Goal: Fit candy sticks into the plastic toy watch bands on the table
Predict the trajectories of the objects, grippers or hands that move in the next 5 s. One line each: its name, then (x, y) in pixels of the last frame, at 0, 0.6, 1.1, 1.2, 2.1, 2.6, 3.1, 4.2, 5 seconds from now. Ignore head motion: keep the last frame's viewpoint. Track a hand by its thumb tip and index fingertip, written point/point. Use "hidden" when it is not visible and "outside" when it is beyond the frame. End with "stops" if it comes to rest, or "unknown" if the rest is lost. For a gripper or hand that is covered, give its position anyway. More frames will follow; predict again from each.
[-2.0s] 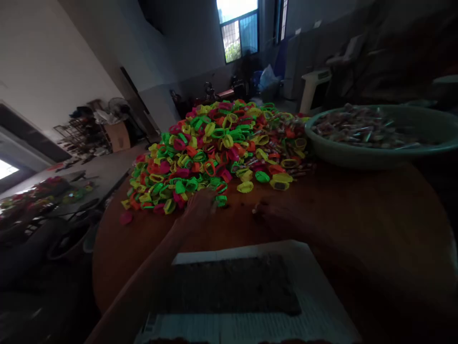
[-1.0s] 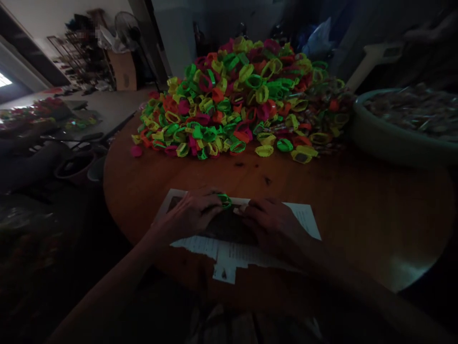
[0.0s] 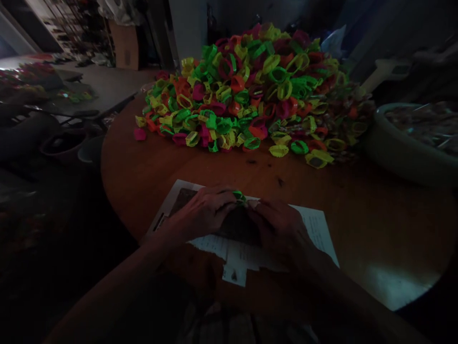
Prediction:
green toy watch band: (239, 197) (237, 197) (237, 197) (237, 197) (232, 190) (241, 198) (253, 208) (240, 197) (241, 199)
wrapped candy stick: (248, 203) (247, 203) (244, 203) (245, 202) (250, 195) (263, 200) (273, 202) (255, 201) hidden
left hand: (234, 205)/(239, 205) (228, 205)/(234, 211) (229, 204)/(232, 210) (227, 203)/(233, 208) (237, 202)/(245, 198) (255, 208)/(254, 208) (260, 210)/(266, 203) (240, 202)/(245, 199) (238, 202)/(243, 198)
right hand: (253, 212)/(250, 214) (252, 211)/(248, 216) (249, 212)/(243, 217) (249, 211)/(244, 218) (252, 206)/(250, 211) (272, 210)/(263, 210) (283, 212)/(276, 220) (259, 211)/(252, 213) (257, 214)/(251, 212)

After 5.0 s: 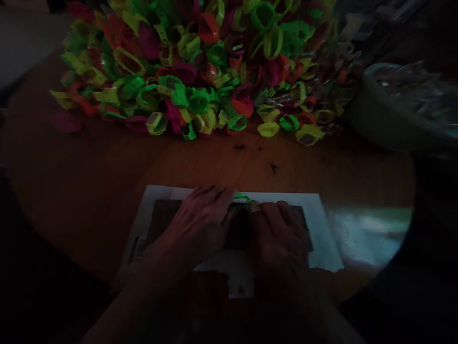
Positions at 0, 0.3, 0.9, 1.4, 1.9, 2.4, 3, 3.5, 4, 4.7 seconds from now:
green toy watch band: (241, 200) (246, 203) (238, 198) (238, 198) (245, 201) (263, 221) (242, 257) (252, 249) (270, 204) (259, 203)
wrapped candy stick: hidden hidden (254, 209) (260, 209) (259, 203) (266, 228) (281, 277) hidden hidden hidden
left hand: (240, 207)/(243, 199) (237, 212)/(243, 196) (177, 238)/(168, 203) (159, 246)/(150, 217) (240, 201)/(250, 189) (269, 232)/(274, 219) (262, 280)/(268, 269) (273, 262)/(268, 259) (310, 208)/(283, 223) (281, 217)/(281, 226)

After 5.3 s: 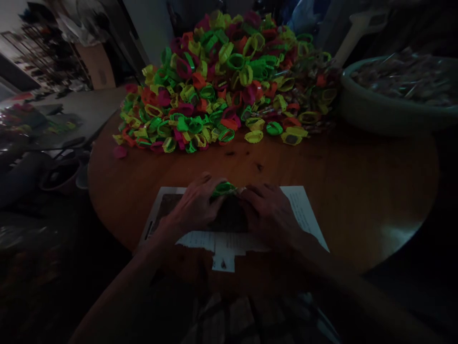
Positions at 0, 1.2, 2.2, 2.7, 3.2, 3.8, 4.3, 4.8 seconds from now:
green toy watch band: (224, 189) (220, 191) (219, 192) (223, 198) (253, 217) hidden hidden hidden
wrapped candy stick: (240, 191) (241, 203) (240, 205) (233, 198) (268, 212) hidden hidden hidden
green toy watch band: (226, 137) (226, 137) (226, 137) (226, 137) (226, 137) (226, 137) (219, 152) (211, 170)
left hand: (224, 194)/(229, 184) (221, 198)/(224, 194) (222, 200)/(226, 196) (222, 204)/(231, 192) (257, 218)/(254, 219) unknown
right hand: (244, 199)/(237, 197) (239, 169)/(231, 164) unknown

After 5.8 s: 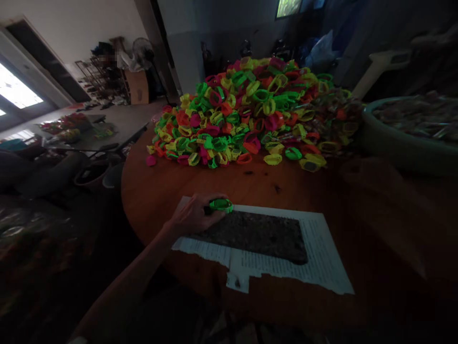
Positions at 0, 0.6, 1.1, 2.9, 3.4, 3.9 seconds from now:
yellow toy watch band: (273, 160) (273, 160) (273, 160) (273, 160) (273, 160) (255, 173)

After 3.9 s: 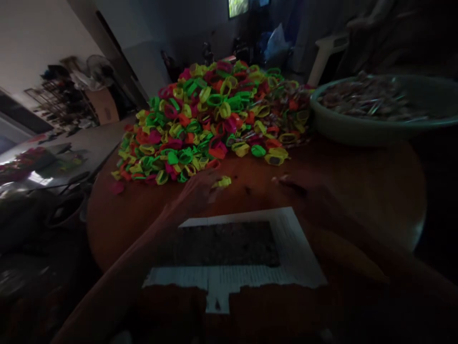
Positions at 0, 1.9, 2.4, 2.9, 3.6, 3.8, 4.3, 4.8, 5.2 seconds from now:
yellow toy watch band: (223, 182) (203, 223) hidden hidden hidden hidden hidden hidden hidden
yellow toy watch band with gray face: (275, 160) (275, 160) (275, 160) (275, 160) (238, 180) (216, 197) (209, 200) (201, 212) (203, 224)
wrapped candy stick: hidden hidden hidden hidden hidden (267, 186) (238, 210) (228, 223) (215, 228)
left hand: (221, 189)/(223, 185) (188, 242)/(201, 230) unknown

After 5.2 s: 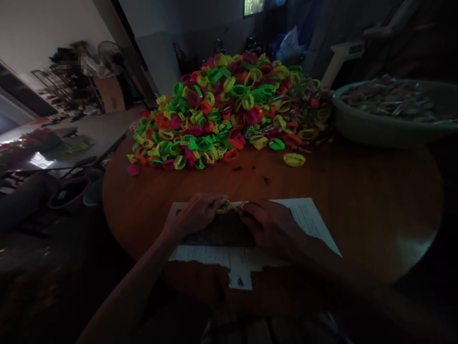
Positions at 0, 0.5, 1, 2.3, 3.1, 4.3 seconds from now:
yellow toy watch band: (294, 160) (294, 160) (294, 160) (294, 160) (244, 180) (218, 212)
left hand: (224, 199)/(223, 209) (223, 202)/(224, 210) (224, 202)/(226, 210) (206, 201)/(215, 204) unknown
right hand: (244, 215)/(241, 216) (240, 219)/(233, 216) (241, 220)/(239, 221) (240, 214)/(242, 213) (260, 195)/(257, 189) (246, 223)/(246, 223)

